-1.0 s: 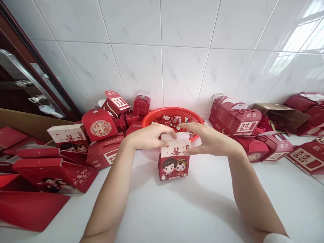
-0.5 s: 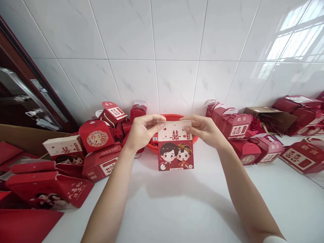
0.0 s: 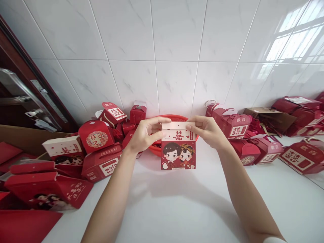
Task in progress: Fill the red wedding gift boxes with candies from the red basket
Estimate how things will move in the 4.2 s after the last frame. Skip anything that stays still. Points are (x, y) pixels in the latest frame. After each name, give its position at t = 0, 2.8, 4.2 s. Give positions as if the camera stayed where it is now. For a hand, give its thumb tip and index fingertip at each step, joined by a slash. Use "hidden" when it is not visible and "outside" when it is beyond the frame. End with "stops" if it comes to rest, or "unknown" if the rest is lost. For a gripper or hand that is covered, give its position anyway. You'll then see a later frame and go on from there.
red and cream gift box with cartoon couple: (178, 146) (290, 155) (290, 155)
red gift box with round gold emblem: (97, 138) (118, 134) (174, 179)
left hand: (169, 131)/(171, 125) (116, 131)/(116, 121) (178, 172)/(167, 186)
right hand: (185, 126)/(183, 127) (213, 155)/(210, 150) (189, 163)/(187, 165)

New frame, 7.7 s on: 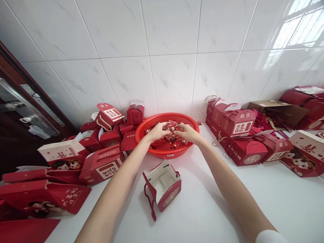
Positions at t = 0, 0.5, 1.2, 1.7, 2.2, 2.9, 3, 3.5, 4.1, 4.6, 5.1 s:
handful of red wrapped candies: (172, 128) (172, 127) (183, 124) (183, 123) (179, 123) (180, 123) (182, 123) (183, 123) (175, 124) (165, 121) (164, 123)
left hand: (175, 134)/(175, 128) (175, 133)/(175, 122) (178, 149)/(182, 143) (174, 125)/(172, 123) (169, 129)/(174, 128) (173, 126)/(175, 119) (172, 131)/(176, 127) (167, 145)/(170, 145) (170, 122)/(173, 123) (164, 120)/(161, 111) (167, 125)/(159, 107)
right hand: (174, 132)/(173, 129) (176, 131)/(176, 130) (181, 123)/(185, 122) (181, 123)/(183, 123) (179, 124)/(181, 122) (179, 122)/(180, 122) (181, 121)/(181, 120) (181, 119)/(182, 120) (179, 120)/(180, 121) (173, 115)/(171, 118) (170, 119)/(168, 114)

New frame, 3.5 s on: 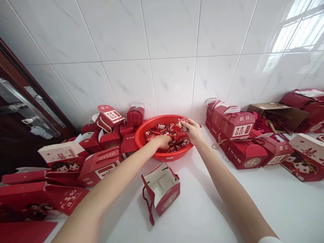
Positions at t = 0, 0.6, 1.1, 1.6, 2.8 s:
handful of red wrapped candies: (183, 125) (175, 126) (165, 123) (163, 125) (164, 143)
left hand: (167, 147)/(170, 147) (170, 124)/(173, 125) (163, 122)/(161, 113) (166, 127)/(159, 109) (161, 131)/(162, 140)
right hand: (181, 121)/(182, 122) (179, 122)/(180, 123) (173, 117)/(171, 120) (169, 122)/(167, 117) (165, 137)/(170, 140)

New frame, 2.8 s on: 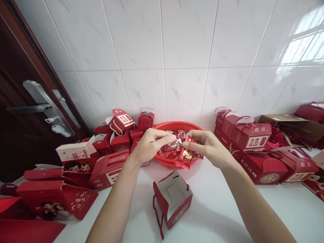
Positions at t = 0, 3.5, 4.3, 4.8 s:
red gift box with round gold emblem: (173, 200) (182, 195) (182, 192) (178, 195)
left hand: (178, 136)/(177, 145) (186, 183)/(181, 180) (188, 183)/(178, 175) (180, 179)/(183, 172)
right hand: (183, 142)/(186, 145) (186, 203)/(197, 194) (191, 196)/(197, 184) (187, 190)/(202, 188)

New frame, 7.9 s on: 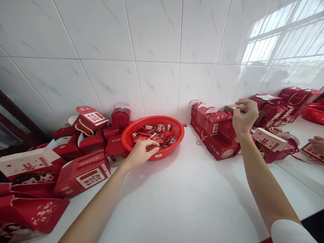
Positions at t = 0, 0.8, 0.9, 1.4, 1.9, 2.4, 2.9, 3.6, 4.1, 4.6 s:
red gift box with square white label: (83, 174) (83, 174) (83, 174) (83, 174) (83, 174) (82, 173) (114, 169) (147, 182) (160, 183) (159, 186)
left hand: (160, 147)/(160, 148) (160, 147)/(160, 149) (159, 148)/(159, 149) (160, 148)/(160, 149) (158, 147)/(159, 145) (94, 170)/(102, 150) (113, 148)/(118, 153) (144, 176)/(149, 159) (150, 167)/(153, 167) (148, 169)/(152, 174)
right hand: (239, 108)/(236, 104) (216, 123)/(225, 115) (219, 128)/(227, 121) (217, 127)/(224, 120) (214, 122)/(229, 115) (181, 128)/(186, 115) (151, 172)/(146, 142) (150, 155)/(160, 164) (164, 164)/(154, 158) (164, 163)/(163, 173)

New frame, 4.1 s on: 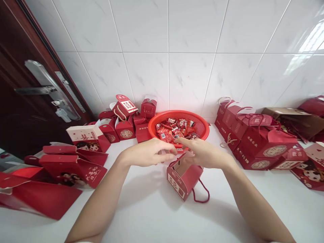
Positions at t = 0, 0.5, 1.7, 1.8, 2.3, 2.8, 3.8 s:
left hand: (176, 158)/(177, 159) (172, 159)/(175, 165) (169, 156)/(165, 150) (170, 143)/(167, 142) (172, 152)/(177, 133) (166, 138)/(172, 132) (177, 138)/(181, 132)
right hand: (188, 158)/(178, 150) (188, 157)/(186, 167) (195, 148)/(197, 142) (195, 131)/(198, 131) (183, 128)/(186, 124) unknown

